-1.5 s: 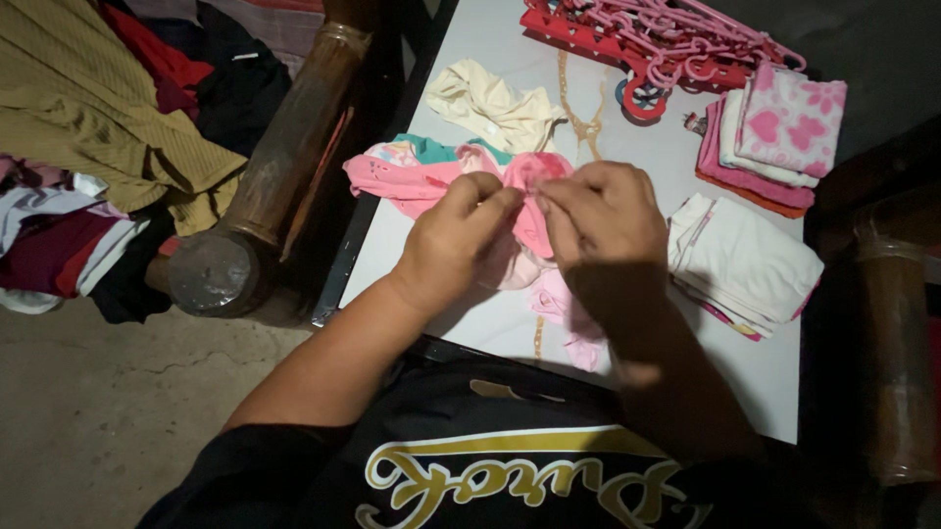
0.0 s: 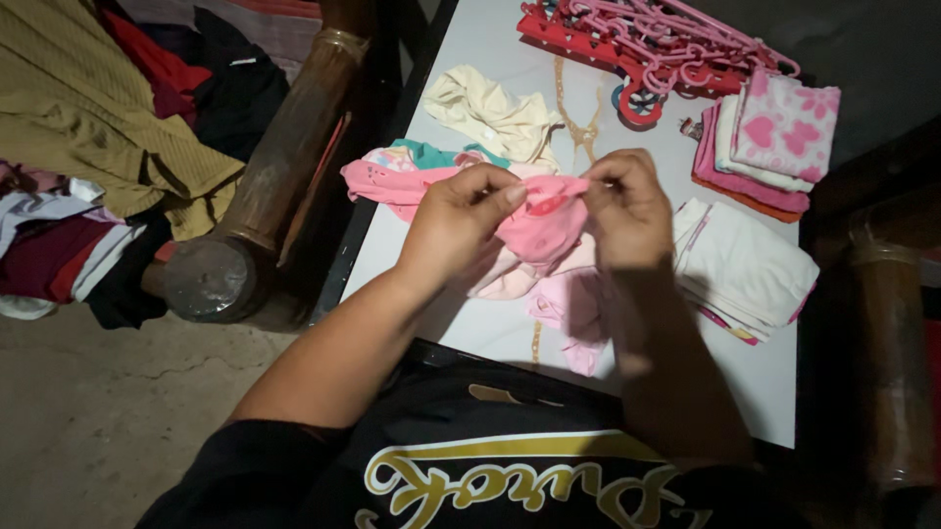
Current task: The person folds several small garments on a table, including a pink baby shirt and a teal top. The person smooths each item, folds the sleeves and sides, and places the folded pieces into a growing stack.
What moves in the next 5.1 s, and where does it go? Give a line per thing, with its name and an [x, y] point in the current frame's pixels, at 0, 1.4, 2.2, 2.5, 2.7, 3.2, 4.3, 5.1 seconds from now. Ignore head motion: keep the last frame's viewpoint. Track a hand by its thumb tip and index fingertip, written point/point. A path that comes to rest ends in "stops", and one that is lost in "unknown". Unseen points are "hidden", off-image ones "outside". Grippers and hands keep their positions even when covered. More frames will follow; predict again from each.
pink long-sleeved baby shirt: [522, 242] [518, 243] [498, 237] [540, 236] [546, 240] [528, 245] [527, 207] [552, 178]
left hand: [522, 194]/[521, 196] [514, 183]/[517, 179] [448, 181]/[453, 166] [542, 228]/[523, 183] [552, 204]/[540, 180] [513, 167]/[522, 172] [450, 198]/[453, 175] [427, 140]/[424, 147]
right hand: [585, 180]/[591, 176] [545, 194]/[553, 168] [657, 167]/[659, 175] [618, 161]/[611, 174] [591, 171]/[581, 181] [570, 183]/[567, 184] [715, 165]/[776, 120] [694, 166]/[694, 160]

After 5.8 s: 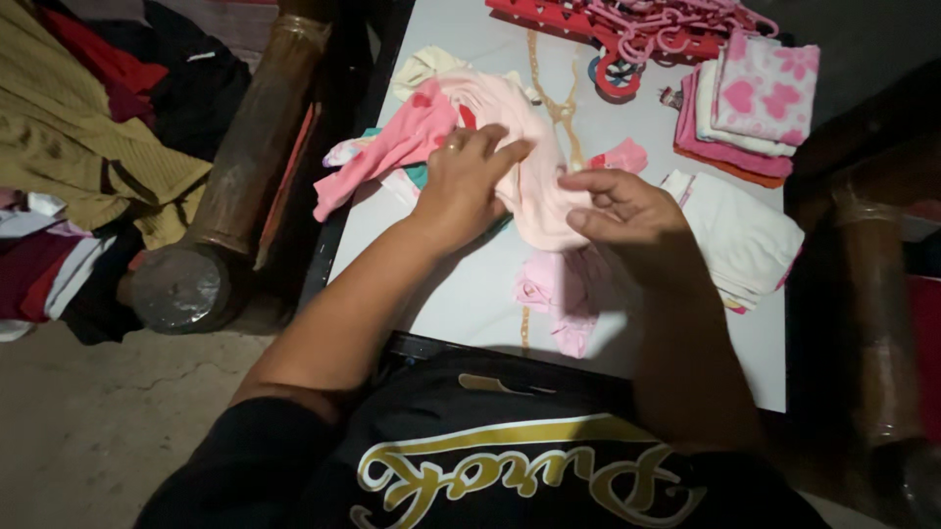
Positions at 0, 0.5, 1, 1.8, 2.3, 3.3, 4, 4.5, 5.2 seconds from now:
pink long-sleeved baby shirt: [515, 154] [353, 197] [489, 290] [506, 249] [517, 267] [513, 287] [512, 264] stops
crumpled lilac-pink garment: [559, 294] [550, 262] [525, 72] [492, 41] [490, 52] stops
teal top with floral sleeve: [404, 176] [404, 176] [404, 176] [452, 114] [456, 127] stops
cream garment: [429, 69] [429, 69] [429, 69] [421, 35] [419, 50] stops
folded stack with white top: [738, 238] [738, 238] [738, 238] [738, 238] [735, 230] [703, 231] stops
left hand: [494, 204]/[522, 149] [424, 227]/[440, 213] [481, 352]/[501, 321] [507, 296]/[514, 256] [508, 335]/[533, 297] [524, 187]/[528, 179] [529, 193]/[532, 179] [531, 196]/[532, 187] [529, 194]/[532, 187]
right hand: [575, 220]/[566, 181] [555, 312]/[543, 266] [524, 123]/[539, 66] [515, 138]/[513, 85] [695, 204]/[712, 180] [632, 164]/[630, 124] [663, 102]/[646, 4] [674, 60]/[643, 13] [658, 57]/[649, 4]

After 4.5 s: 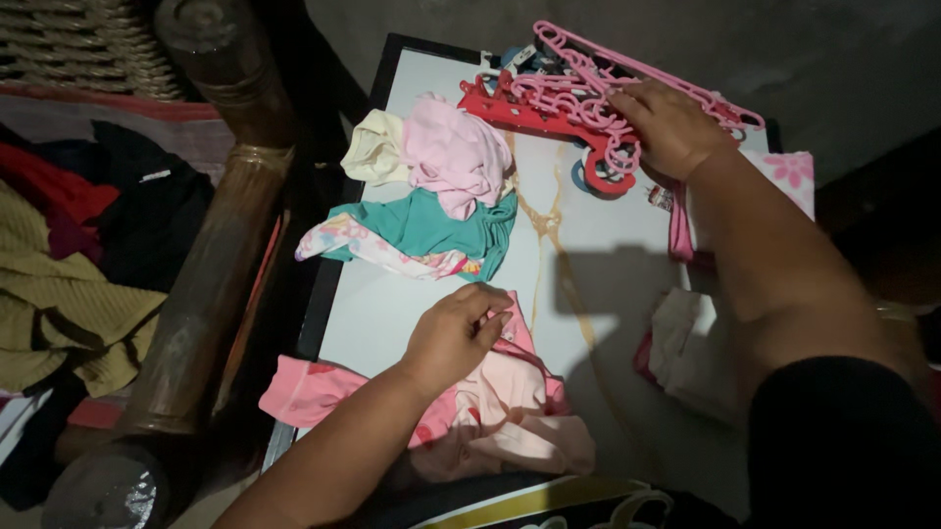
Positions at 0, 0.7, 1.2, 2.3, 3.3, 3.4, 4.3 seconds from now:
pink long-sleeved baby shirt: [488, 400] [487, 401] [480, 394] [473, 395] [486, 389] [485, 396] [492, 420]
bunch of pink and red hangers: [600, 106] [592, 100] [579, 98] [562, 99] [488, 82] [494, 87] [515, 96]
folded stack with pink floral top: [782, 182] [782, 182] [782, 182] [782, 182] [782, 182] [782, 182] [743, 216]
right hand: [647, 143]/[610, 98] [629, 138]/[616, 87] [615, 131]/[599, 78] [578, 139]/[553, 83] [525, 119]/[477, 75] [535, 125]/[488, 72] [778, 208]/[761, 219]

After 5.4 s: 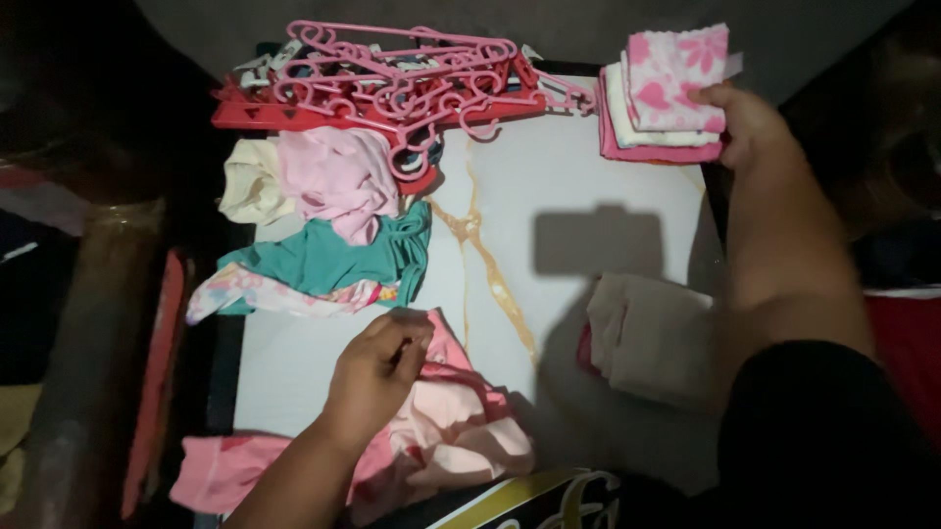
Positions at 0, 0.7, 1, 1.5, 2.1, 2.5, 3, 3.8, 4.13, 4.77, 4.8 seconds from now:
pink long-sleeved baby shirt: [434, 426] [435, 428] [435, 425] [442, 424] [446, 424] [443, 422] [443, 429] [430, 428] [464, 391] [486, 344] [488, 348]
folded stack with pink floral top: [669, 93] [629, 106] stops
folded stack with white top: [654, 338] [654, 338] [654, 338] [661, 328] [663, 323] [660, 192] [659, 198] [662, 294] stops
left hand: [420, 340]/[424, 332] [413, 342]/[417, 333] [406, 341]/[408, 334] [421, 336]/[421, 326] [422, 334]/[422, 327] [421, 332]/[423, 325] [422, 338]/[423, 330] [435, 495]/[424, 445] [405, 431]/[392, 406] [327, 403]/[323, 385] [334, 408]/[330, 394]
right hand: [693, 95]/[692, 85] [700, 79]/[744, 51] [686, 225]/[693, 194] [677, 306]/[663, 263] [676, 305]/[656, 259] [675, 183]/[676, 146] [677, 187]/[690, 127] [489, 420]/[488, 391] [535, 345]/[529, 327] [699, 277]/[686, 261] [695, 280]/[685, 261]

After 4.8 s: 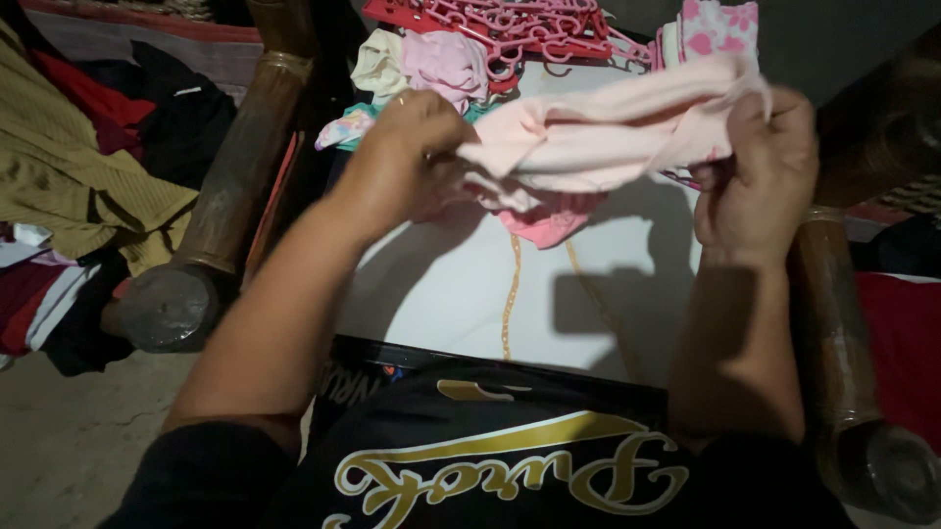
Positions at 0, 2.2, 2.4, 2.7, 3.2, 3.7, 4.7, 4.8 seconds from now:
pink long-sleeved baby shirt: [581, 144] [579, 41] [578, 69] [570, 95] [318, 15] [513, 207] [499, 209] [498, 209]
right hand: [749, 114]/[744, 108] outside outside outside [762, 14]/[762, 1] [648, 191]/[634, 183] [560, 247]/[581, 206] [555, 244]/[580, 203]

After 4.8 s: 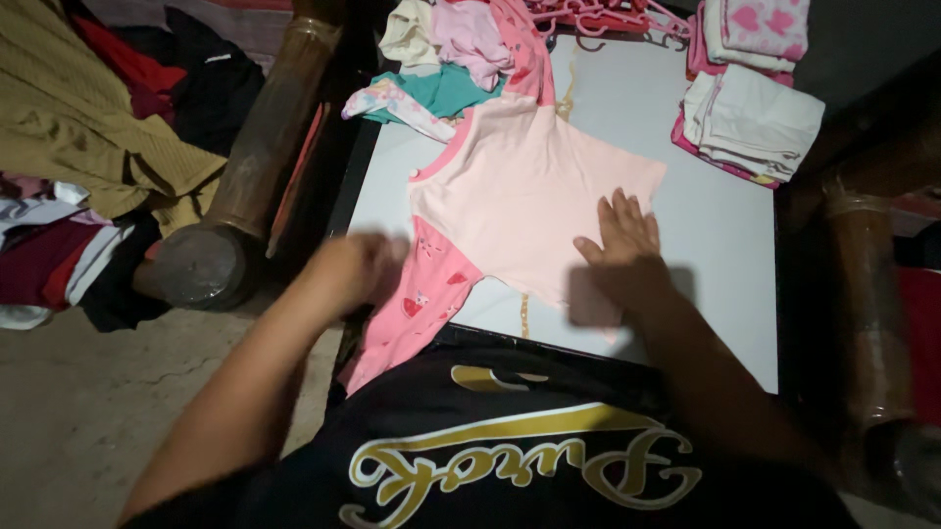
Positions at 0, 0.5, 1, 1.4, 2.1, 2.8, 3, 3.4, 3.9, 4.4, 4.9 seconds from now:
pink long-sleeved baby shirt: [522, 203] [526, 202] [559, 215] [559, 215] [559, 215] [559, 215] [559, 215] [559, 215] [544, 209] [543, 212] [551, 199]
left hand: [400, 249]/[380, 267] [426, 201]/[419, 188] [547, 178]/[551, 173] [549, 170]/[543, 132] [566, 209]/[559, 157] [535, 247]/[532, 195] [534, 248]/[532, 197] [461, 335]/[443, 302] [392, 381]/[410, 355] [366, 384]/[386, 357] [437, 77]/[422, 43]
right hand: [579, 242]/[607, 201] [559, 240]/[589, 197] [562, 198]/[595, 163] [592, 191]/[637, 160] [570, 214]/[612, 177] [559, 273]/[590, 225] [576, 274]/[613, 229] [600, 329]/[605, 318] [620, 334]/[615, 314] [635, 326]/[633, 310] [666, 248]/[667, 233]

